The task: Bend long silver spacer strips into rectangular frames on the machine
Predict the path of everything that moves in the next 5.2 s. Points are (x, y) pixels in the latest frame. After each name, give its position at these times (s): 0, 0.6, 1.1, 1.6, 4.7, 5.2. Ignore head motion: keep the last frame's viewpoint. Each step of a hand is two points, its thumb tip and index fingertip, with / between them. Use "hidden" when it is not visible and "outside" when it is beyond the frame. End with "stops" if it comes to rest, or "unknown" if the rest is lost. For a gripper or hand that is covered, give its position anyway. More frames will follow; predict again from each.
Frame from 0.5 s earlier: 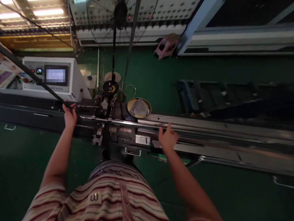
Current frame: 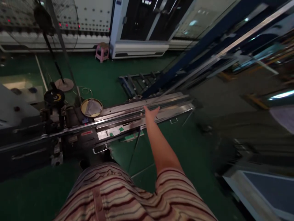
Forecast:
long silver spacer strip frame: (85, 126) (72, 134) (26, 153) outside (54, 139) (12, 153)
right hand: (145, 107)/(157, 107) (118, 113)/(116, 116) (79, 128)/(78, 131) (31, 142)/(31, 145) (101, 121)/(104, 117) (64, 129)/(64, 131)

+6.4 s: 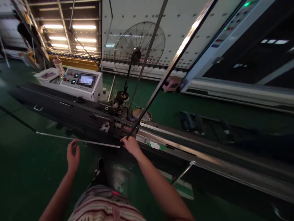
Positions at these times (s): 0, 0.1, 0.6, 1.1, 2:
long silver spacer strip frame: (80, 141) (85, 157) (40, 175) (56, 188) (67, 188)
left hand: (78, 146)/(76, 140) (84, 156)/(81, 148) (80, 189)/(68, 167) (32, 185)/(20, 171) (31, 182)/(24, 171)
right hand: (123, 139)/(120, 141) (127, 153)/(124, 155) (115, 188)/(120, 178) (135, 179)/(130, 169) (134, 207)/(131, 182)

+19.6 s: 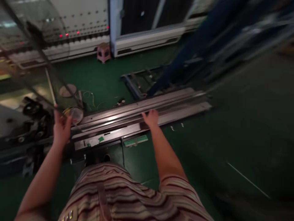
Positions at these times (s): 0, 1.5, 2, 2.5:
long silver spacer strip frame: (113, 125) (27, 147) (60, 136) (38, 146)
left hand: (72, 119)/(57, 107) outside unknown
right hand: (141, 113)/(148, 110) (70, 139)/(77, 135) (112, 113)/(124, 110) (85, 123)/(83, 126)

